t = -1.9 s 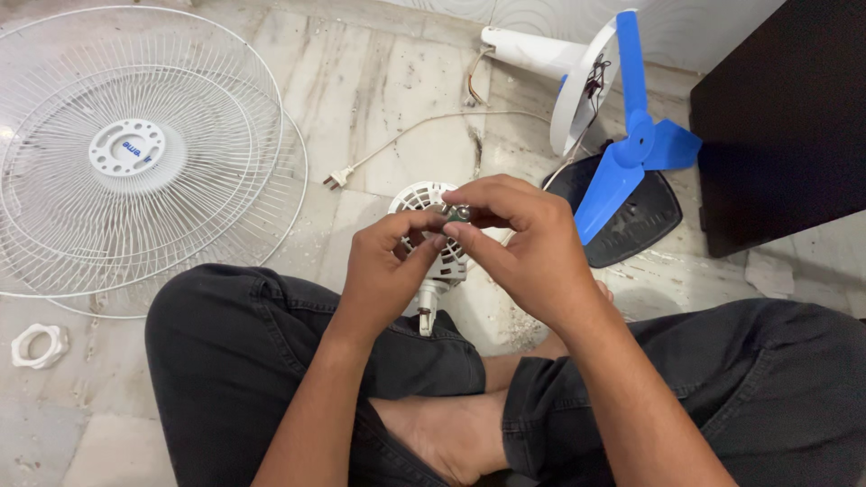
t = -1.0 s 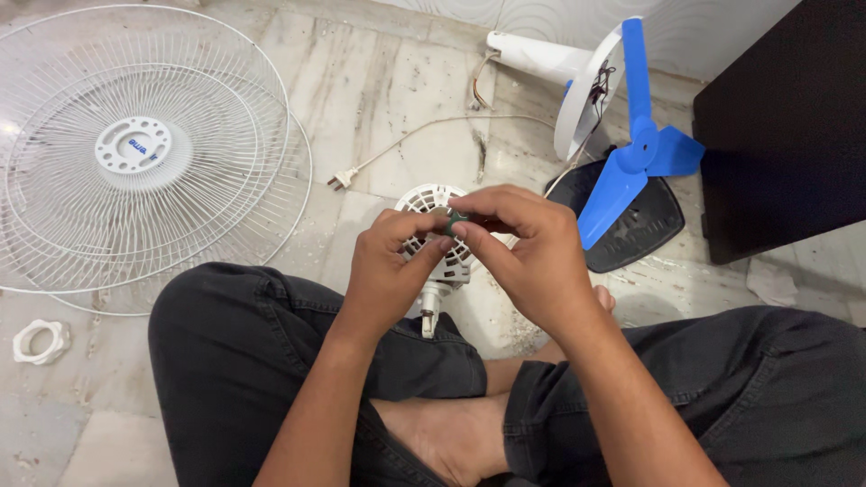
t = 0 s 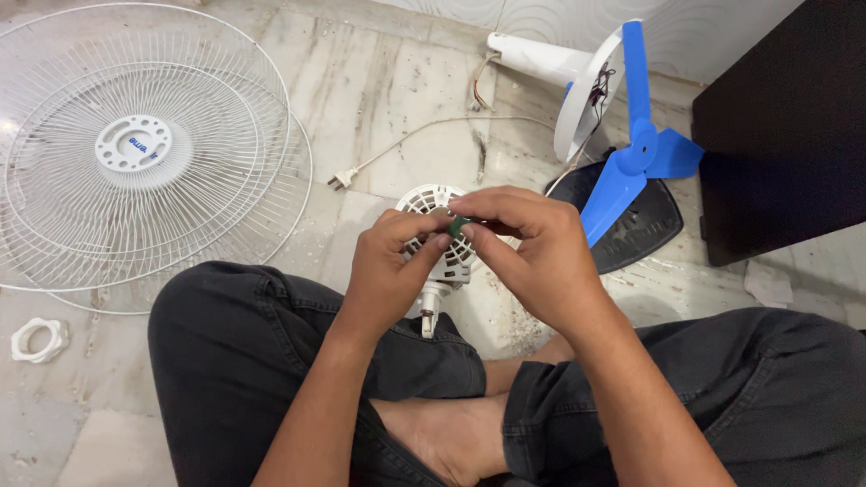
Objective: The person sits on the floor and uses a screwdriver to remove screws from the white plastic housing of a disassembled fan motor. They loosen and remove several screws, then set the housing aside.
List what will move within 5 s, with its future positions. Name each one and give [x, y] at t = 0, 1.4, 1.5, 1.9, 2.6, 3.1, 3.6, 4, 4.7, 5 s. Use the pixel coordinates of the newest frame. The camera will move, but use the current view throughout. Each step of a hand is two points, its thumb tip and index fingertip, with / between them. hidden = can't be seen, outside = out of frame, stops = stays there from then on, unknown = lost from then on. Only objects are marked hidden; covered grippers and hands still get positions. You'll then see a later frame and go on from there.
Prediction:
green-handled screwdriver: [457, 226] [453, 223] [455, 225] [458, 221] [455, 219] [454, 221] [453, 220] [452, 225] [489, 231] [489, 236]
left hand: [448, 241]/[452, 221] [440, 240]/[446, 220] [445, 242]/[446, 224] [448, 242]/[449, 219] [447, 239]/[447, 212] [445, 239]/[447, 218] [447, 237]/[450, 214] [449, 244]/[450, 215] [427, 252]/[428, 240] [426, 254]/[433, 241]
right hand: [468, 230]/[455, 203] [468, 228]/[456, 199] [465, 229]/[457, 203] [465, 228]/[460, 202] [468, 221]/[469, 197] [472, 216]/[461, 199] [462, 226]/[459, 202] [462, 223]/[464, 205] [528, 214]/[529, 203] [532, 220]/[532, 214]

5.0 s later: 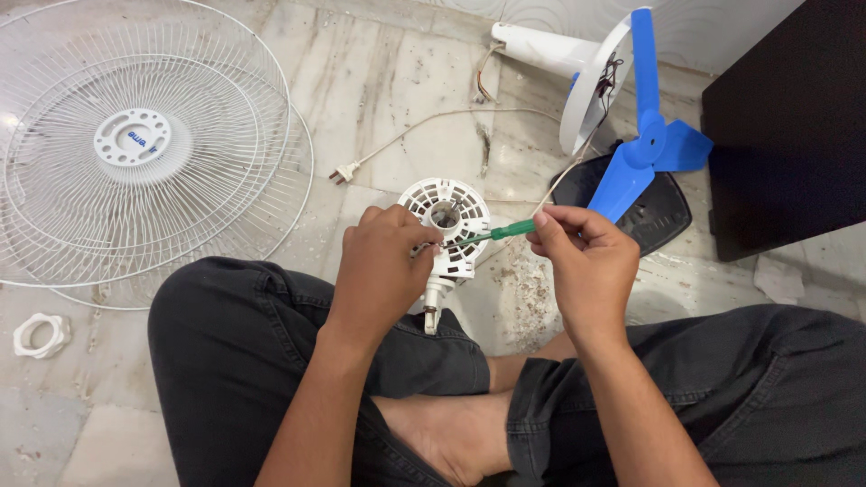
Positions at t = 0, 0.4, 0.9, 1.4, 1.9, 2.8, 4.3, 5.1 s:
green-handled screwdriver: [498, 233] [498, 236] [504, 239] [501, 242] [498, 244] [502, 240] [454, 217] [455, 217]
left hand: [435, 251]/[442, 239] [437, 254]/[442, 242] [437, 252]/[442, 242] [439, 248]/[443, 242] [436, 247]/[441, 242] [433, 246]/[438, 241] [455, 233]/[458, 208] [454, 232]/[458, 206]
right hand: [543, 217]/[543, 211] [545, 225]/[544, 223] [555, 227]/[552, 225] [549, 234]/[545, 234] [548, 240]/[543, 237] [552, 233]/[547, 233] [458, 198]/[470, 182] [459, 204]/[467, 188]

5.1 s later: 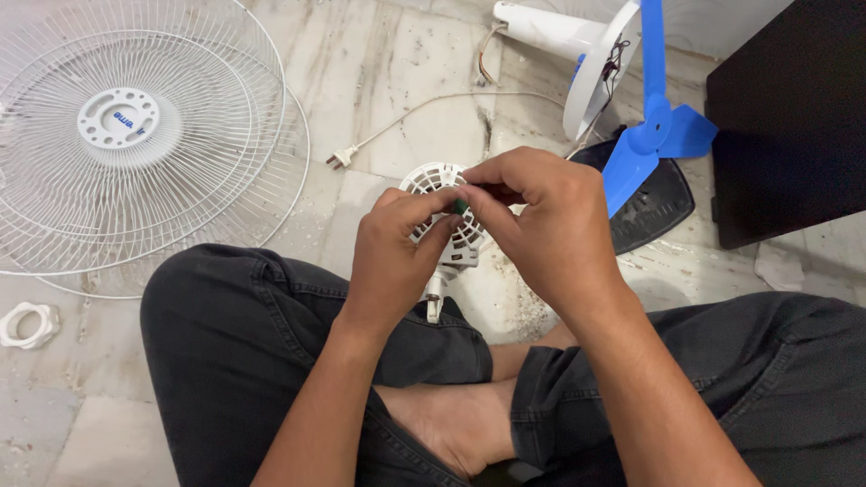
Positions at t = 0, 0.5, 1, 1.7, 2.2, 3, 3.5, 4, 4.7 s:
green-handled screwdriver: [459, 206] [461, 213] [470, 221] [458, 207] [467, 210] [467, 203] [469, 203] [477, 200] [469, 199]
right hand: [464, 191]/[472, 176] [469, 202]/[480, 187] [485, 226]/[492, 208] [469, 205]/[456, 184] [483, 208]/[474, 193] [466, 207]/[463, 180] [463, 207]/[459, 187] [464, 205]/[461, 184] [469, 202]/[471, 175]

